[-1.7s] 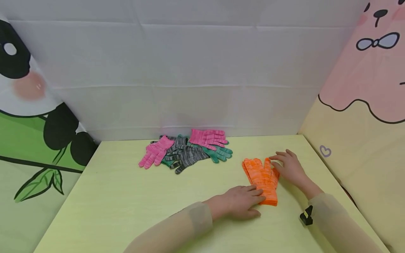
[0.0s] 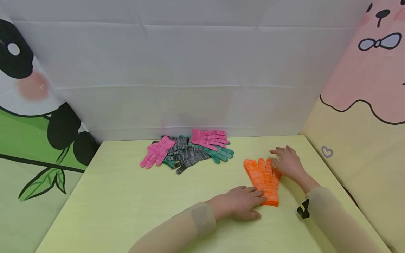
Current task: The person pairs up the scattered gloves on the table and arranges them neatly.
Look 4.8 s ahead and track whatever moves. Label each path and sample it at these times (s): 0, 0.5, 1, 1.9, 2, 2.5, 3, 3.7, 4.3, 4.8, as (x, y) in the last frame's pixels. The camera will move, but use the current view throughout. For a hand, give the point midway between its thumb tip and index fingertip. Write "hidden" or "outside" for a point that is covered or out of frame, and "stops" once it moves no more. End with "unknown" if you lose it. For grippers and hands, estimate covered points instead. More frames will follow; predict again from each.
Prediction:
left hand: (259, 207) (260, 207) (257, 199) (241, 165) (242, 165) (240, 157) (241, 164) (241, 160) (235, 164) (235, 164)
right hand: (264, 156) (270, 185) (267, 190) (264, 193) stops

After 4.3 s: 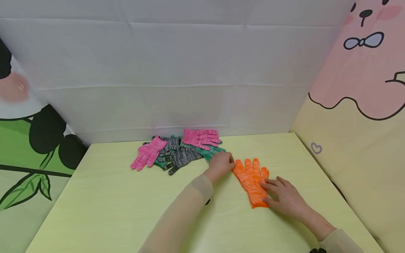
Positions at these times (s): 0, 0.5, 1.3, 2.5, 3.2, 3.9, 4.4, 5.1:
pair of orange knit gloves: (252, 182) (253, 182) (253, 182) (254, 181) (253, 181) (254, 182) (252, 180) (263, 172)
left hand: (227, 163) (227, 163) (227, 162) (241, 198) (244, 209) (241, 207) (222, 203) unknown
right hand: (256, 191) (256, 191) (256, 191) (256, 190) (257, 190) (258, 189) (249, 195) (255, 190)

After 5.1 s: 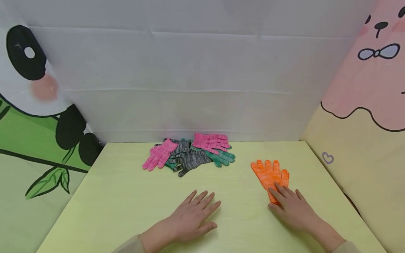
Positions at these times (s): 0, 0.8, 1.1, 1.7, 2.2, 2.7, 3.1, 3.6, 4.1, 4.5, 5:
pair of orange knit gloves: (271, 179) (281, 173) (282, 173) (284, 175) stops
pink knit glove: (211, 142) (211, 142) (211, 142) (211, 142) (211, 142) (211, 142) (210, 141) (209, 141) (209, 140) (215, 149) (226, 158)
right hand: (263, 196) (273, 186) (273, 184) (257, 166) (233, 160) (215, 153) (209, 150) (207, 151) (211, 143) (219, 141) (232, 155)

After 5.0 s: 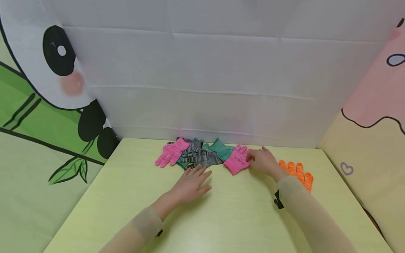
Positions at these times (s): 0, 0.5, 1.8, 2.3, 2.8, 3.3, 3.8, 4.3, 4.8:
pink knit glove: (237, 160) (234, 163) (258, 157) (252, 183) (249, 193) (246, 191) (248, 191) (252, 193) (252, 193)
right hand: (243, 158) (229, 157) (255, 151) (252, 175) (254, 184) (244, 196) (241, 200) (251, 194) (253, 197)

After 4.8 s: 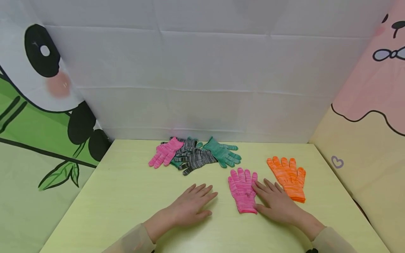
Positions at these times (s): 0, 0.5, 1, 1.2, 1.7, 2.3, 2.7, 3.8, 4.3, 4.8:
pink knit glove: (166, 152) (166, 152) (166, 152) (166, 152) (166, 152) (171, 149) (173, 147) (173, 145) (164, 144) (167, 139)

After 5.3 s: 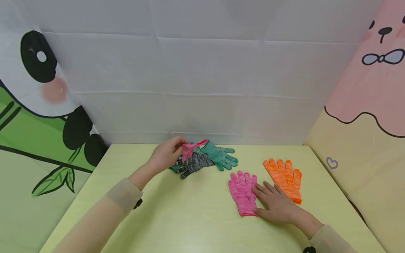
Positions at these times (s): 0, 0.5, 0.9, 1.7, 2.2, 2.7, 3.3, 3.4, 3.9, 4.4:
pink knit glove: (190, 148) (214, 187) (210, 202) (204, 204) (206, 198) (211, 198) (211, 196) stops
left hand: (181, 146) (204, 178) (202, 196) (198, 209) (210, 222) (212, 205) (214, 199) unknown

